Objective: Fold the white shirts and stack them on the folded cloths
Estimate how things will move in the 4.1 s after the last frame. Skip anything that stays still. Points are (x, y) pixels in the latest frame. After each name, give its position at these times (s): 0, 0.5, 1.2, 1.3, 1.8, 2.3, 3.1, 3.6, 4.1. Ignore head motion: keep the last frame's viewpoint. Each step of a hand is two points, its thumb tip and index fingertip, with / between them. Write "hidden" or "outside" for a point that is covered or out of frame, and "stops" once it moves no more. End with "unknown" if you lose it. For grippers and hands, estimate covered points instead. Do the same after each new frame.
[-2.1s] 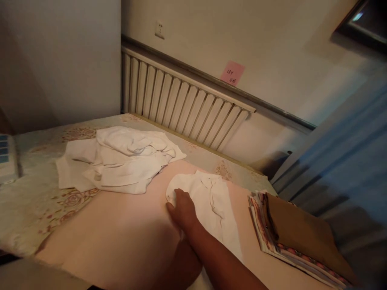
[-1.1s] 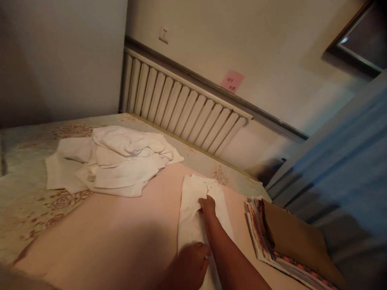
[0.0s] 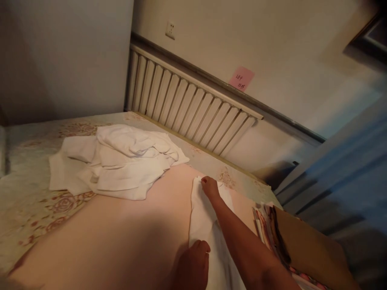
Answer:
white shirt: (212, 232) (210, 235) (210, 255) (211, 261) (218, 262) (221, 265) (222, 268) (221, 266) (226, 272)
left hand: (203, 255)/(210, 255) (200, 255)/(208, 253) (193, 236)/(198, 234) (191, 234)/(196, 231) (194, 235)/(199, 223) (203, 252)/(206, 238) unknown
right hand: (204, 182)/(201, 183) (197, 180)/(194, 177) (214, 211)/(213, 206) (219, 231)/(218, 225) outside outside outside outside outside

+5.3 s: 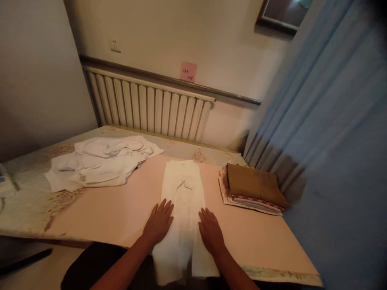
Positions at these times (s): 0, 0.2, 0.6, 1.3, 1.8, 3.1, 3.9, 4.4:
left hand: (171, 216)/(174, 205) (172, 221)/(176, 208) (174, 234)/(177, 218) (171, 247)/(177, 231) stops
right hand: (202, 223)/(198, 213) (202, 223)/(199, 213) (202, 223)/(199, 214) (203, 224)/(199, 214) (202, 224)/(199, 214) (203, 224)/(199, 214) (208, 214)/(208, 206) (206, 227)/(205, 231)

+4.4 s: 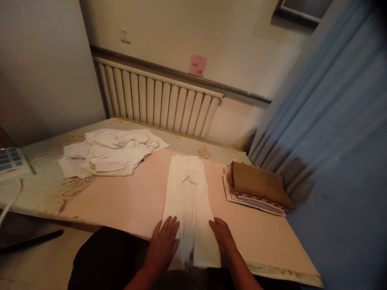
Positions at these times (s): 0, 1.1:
left hand: (174, 237)/(181, 223) (153, 236)/(173, 223)
right hand: (210, 221)/(208, 225) (205, 265)/(200, 259)

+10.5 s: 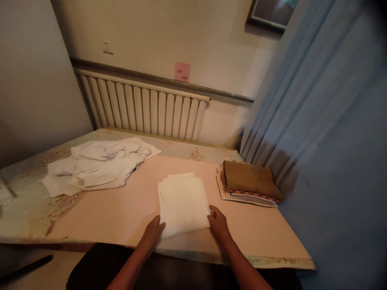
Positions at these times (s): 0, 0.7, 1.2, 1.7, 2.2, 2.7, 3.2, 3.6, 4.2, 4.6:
white shirt: (183, 205) (184, 218) (185, 216) (188, 217) (185, 217) (185, 218) (183, 218) (181, 216) (183, 216) (185, 215)
left hand: (165, 223)/(167, 220) (167, 203)/(167, 205) (165, 191)/(167, 191) (167, 190)/(170, 185) (179, 208)/(182, 199) (174, 205)/(176, 197) (160, 206)/(162, 207) (164, 209)/(168, 204) (184, 242)/(190, 222) (182, 221)/(182, 206)
right hand: (210, 216)/(209, 207) (209, 212)/(207, 208) (203, 192)/(206, 190) (207, 193)/(208, 190) (194, 212)/(193, 201) stops

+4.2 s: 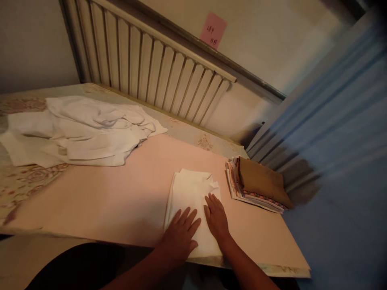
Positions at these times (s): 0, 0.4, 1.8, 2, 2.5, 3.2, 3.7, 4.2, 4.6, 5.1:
white shirt: (193, 211) (195, 210) (193, 212) (193, 210) (182, 199) stops
left hand: (194, 242)/(203, 221) (192, 218)/(192, 200) (177, 191)/(178, 184) (175, 189)/(177, 179) (165, 181)/(166, 170) (167, 189)/(165, 177) stops
right hand: (207, 206)/(205, 197) (207, 206)/(205, 196) (207, 206)/(205, 197) (206, 204)/(204, 196) (195, 193)/(194, 185) stops

